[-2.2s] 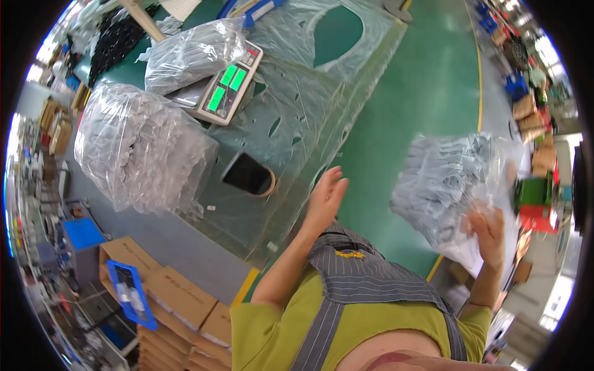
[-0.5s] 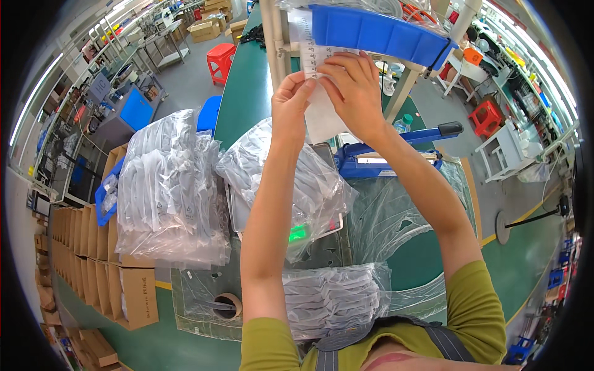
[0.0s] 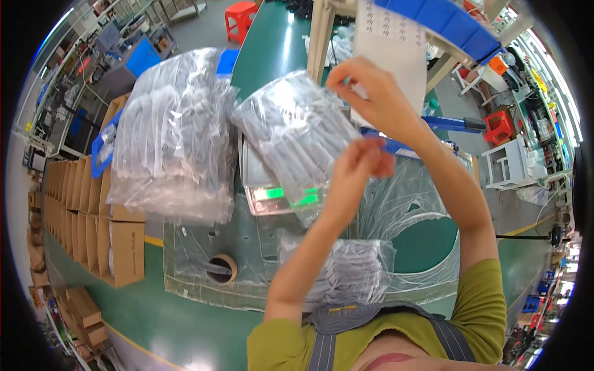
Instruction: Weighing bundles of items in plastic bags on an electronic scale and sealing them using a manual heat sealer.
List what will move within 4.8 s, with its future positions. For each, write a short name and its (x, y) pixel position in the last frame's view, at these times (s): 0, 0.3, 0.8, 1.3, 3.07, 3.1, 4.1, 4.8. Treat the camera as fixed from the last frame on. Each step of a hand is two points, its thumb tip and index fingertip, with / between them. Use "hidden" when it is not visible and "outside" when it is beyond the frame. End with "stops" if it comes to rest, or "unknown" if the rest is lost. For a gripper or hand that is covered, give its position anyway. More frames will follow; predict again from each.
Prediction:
clear plastic bag of grey-white items: (295, 134) (295, 134) (295, 134) (306, 140) (462, 222) (456, 217) (441, 210) (402, 182)
left hand: (376, 150)/(381, 141) (360, 270)/(367, 262) (339, 275)/(345, 266) (292, 196)/(284, 189) (442, 183)/(440, 180) (437, 181)/(437, 184) (414, 169)/(422, 181) (401, 112)/(399, 113)
right hand: (339, 86)/(338, 79) (298, 116)/(300, 112) (382, 147)/(388, 149) (339, 187)/(321, 202) (491, 225)/(492, 229) (490, 224)/(492, 225) (471, 181)/(462, 192) (433, 136)/(426, 146)

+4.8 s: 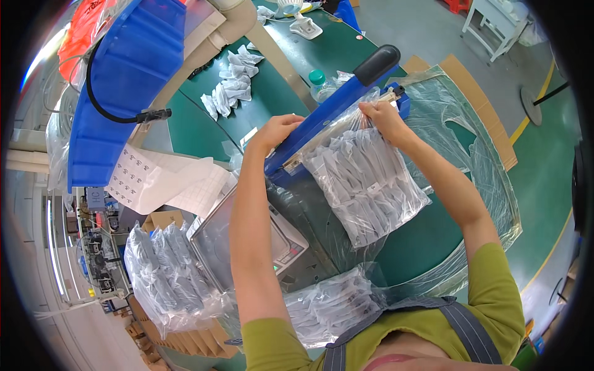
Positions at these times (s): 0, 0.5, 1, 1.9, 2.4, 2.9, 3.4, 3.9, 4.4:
clear plastic bag of grey-white items: (364, 181) (369, 181) (370, 180) (367, 179) (390, 188) (466, 224) (459, 230) stops
clear plastic bag of grey-white items: (332, 304) (332, 304) (332, 304) (332, 304) (332, 304) (332, 304) (329, 303) (329, 308) (282, 313)
blue manual heat sealer: (329, 125) (329, 125) (342, 119) (326, 134) (337, 133) stops
left hand: (300, 118)/(302, 116) (304, 124)/(302, 122) (309, 126)/(308, 128) (339, 181)/(321, 175) (370, 190)/(357, 181) (399, 286)/(403, 280) (373, 315)/(385, 316) (382, 334)/(388, 327) (289, 316)/(317, 295)
right hand: (362, 102)/(364, 119) (370, 103)/(373, 120) (413, 72)/(408, 72) (376, 80)/(372, 74) (411, 167)/(410, 155) (457, 253)/(462, 241) (396, 306)/(395, 301) (377, 303)/(386, 308) (254, 361)/(266, 355)

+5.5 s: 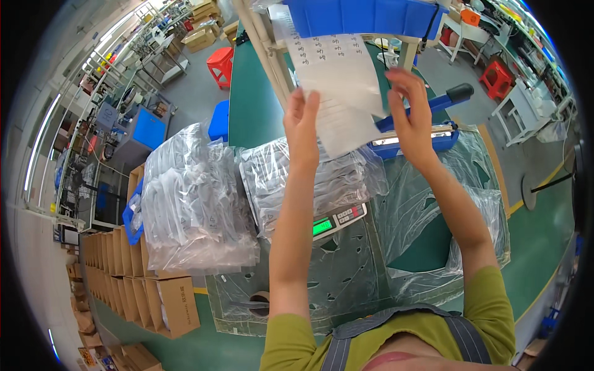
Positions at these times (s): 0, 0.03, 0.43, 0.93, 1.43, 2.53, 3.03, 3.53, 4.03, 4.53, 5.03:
clear plastic bag of grey-white items: (320, 183) (320, 183) (320, 183) (320, 183) (320, 183) (302, 178) (430, 225) (451, 211) (433, 202) (414, 191) (413, 182)
white sheet of label stickers: (336, 88) (334, 86) (322, 87) (323, 90) (334, 85) stops
left hand: (312, 92)/(312, 86) (312, 89)/(312, 82) (305, 68)/(305, 60) (309, 74)/(312, 67) (381, 260)/(389, 255) (349, 283)/(356, 278) (372, 139)/(387, 131) (418, 210)/(426, 208) (409, 196)/(413, 206) (375, 139)/(382, 153) (381, 125)/(378, 128)
right hand: (392, 90)/(390, 76) (390, 85)/(387, 69) (318, 64)/(314, 48) (321, 68)/(317, 61) (301, 168)/(302, 159) (351, 149)/(360, 160) (497, 161)/(482, 189) (504, 205)/(507, 208) (475, 186)/(462, 184) (430, 133)/(429, 150) (426, 121)/(423, 137)

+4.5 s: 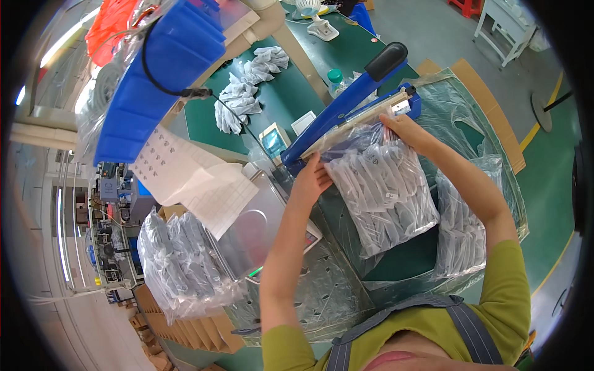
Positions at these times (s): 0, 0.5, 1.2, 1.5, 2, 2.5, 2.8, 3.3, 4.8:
clear plastic bag of grey-white items: (381, 190) (378, 179) (376, 179) (376, 176) (377, 179) (468, 214) (475, 210) (466, 239) (466, 239)
clear plastic bag of grey-white items: (181, 267) (181, 267) (181, 267) (181, 267) (181, 267) (181, 267) (181, 267) (183, 266) (275, 220)
blue manual heat sealer: (351, 125) (351, 125) (346, 124) (339, 128) (358, 133) stops
left hand: (312, 151)/(328, 160) (318, 127)/(319, 128) (314, 124)/(311, 124) (355, 181)/(330, 171) (351, 179)/(341, 168) (461, 217)/(447, 203) (437, 226)/(425, 215) (169, 301)/(177, 299) (215, 247)/(223, 234)
right hand: (382, 114)/(387, 135) (375, 97)/(378, 118) (385, 81)/(380, 76) (384, 78)/(380, 74) (393, 156)/(396, 146) (498, 198)/(504, 191) (509, 194)/(515, 182) (264, 315)/(262, 312) (254, 245)/(283, 255)

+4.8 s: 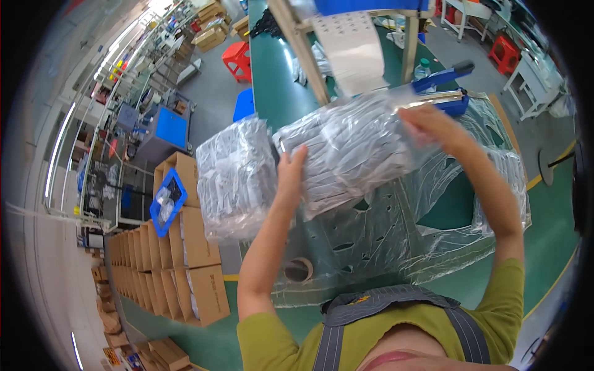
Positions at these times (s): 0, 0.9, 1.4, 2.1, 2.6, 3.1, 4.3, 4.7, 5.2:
clear plastic bag of grey-white items: (353, 150) (350, 156) (350, 156) (350, 156) (358, 146) (340, 134) (437, 160) (435, 161) (432, 143)
left hand: (303, 146)/(303, 146) (332, 39)/(328, 42) (329, 45)/(330, 47) (250, 238)/(257, 229) (254, 248)/(261, 238) (289, 200)/(293, 187) (412, 139)/(424, 147) (392, 107)/(404, 109) (396, 81)/(392, 81)
right hand: (403, 111)/(413, 133) (374, 29)/(379, 16) (377, 32)/(375, 27) (332, 135)/(331, 129) (410, 132)/(411, 144) (381, 105)/(382, 124) (473, 141)/(465, 136) (450, 105)/(451, 118) (441, 88)/(443, 101)

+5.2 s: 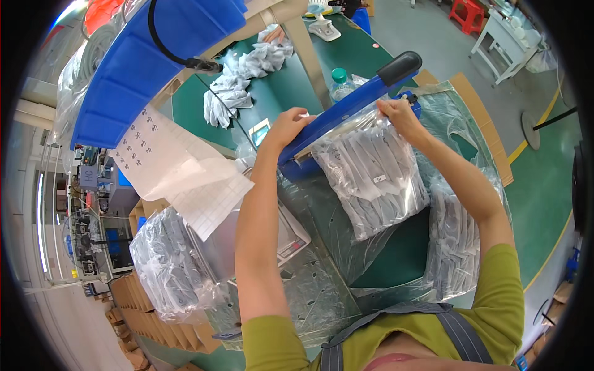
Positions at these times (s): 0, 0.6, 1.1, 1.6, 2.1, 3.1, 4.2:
clear plastic bag of grey-white items: (371, 178) (373, 183) (378, 176) (381, 181) (507, 231) outside outside
clear plastic bag of grey-white items: (172, 264) (172, 264) (172, 264) (172, 264) (172, 264) (175, 266) (237, 276)
blue manual heat sealer: (345, 125) (345, 125) (341, 126) (351, 160) (351, 160) (351, 160) hidden
left hand: (306, 111)/(304, 108) (314, 125)/(311, 128) (339, 155)/(322, 141) (358, 171)/(345, 161) (424, 198)/(404, 177) (165, 298)/(171, 296) (191, 291)/(212, 274)
right hand: (378, 100)/(383, 117) (428, 57)/(421, 50) (391, 78)/(391, 76) (404, 120)/(410, 121) (515, 168)/(488, 160) (237, 320)/(237, 315) (119, 326)/(102, 290)

